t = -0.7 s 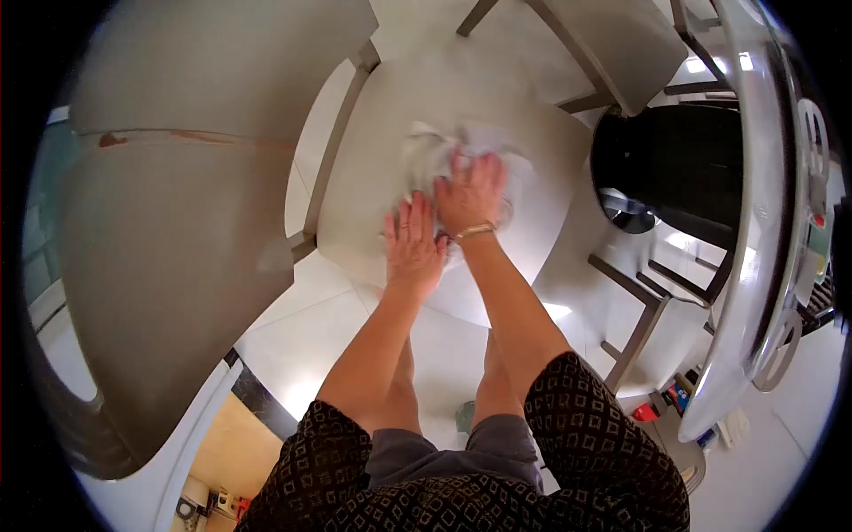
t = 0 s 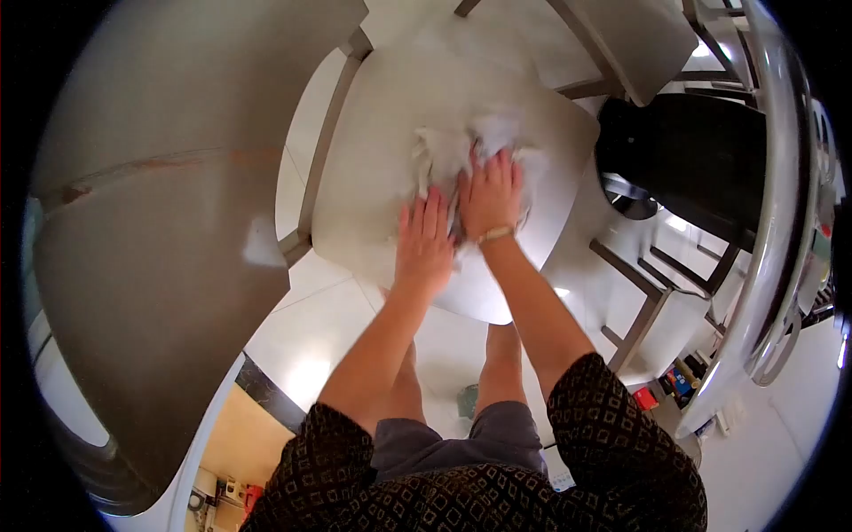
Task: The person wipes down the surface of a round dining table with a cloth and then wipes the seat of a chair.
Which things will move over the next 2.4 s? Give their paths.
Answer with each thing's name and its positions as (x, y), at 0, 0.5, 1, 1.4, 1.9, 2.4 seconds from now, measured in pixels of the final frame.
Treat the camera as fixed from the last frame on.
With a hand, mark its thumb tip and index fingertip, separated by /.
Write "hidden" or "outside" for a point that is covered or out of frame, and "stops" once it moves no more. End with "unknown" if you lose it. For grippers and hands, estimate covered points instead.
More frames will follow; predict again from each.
white cleaning cloth: (469, 176) (464, 187) (474, 140) (350, 222) (367, 122) (500, 140)
left hand: (456, 237)/(444, 199) (465, 239)/(448, 199) (452, 187)/(433, 145) (389, 272)/(354, 249) (369, 170)/(332, 134) (480, 187)/(481, 141)
right hand: (462, 178)/(476, 148) (463, 194)/(474, 166) (455, 119)/(483, 85) (329, 243)/(316, 234) (338, 104)/(337, 90) (513, 109)/(533, 84)

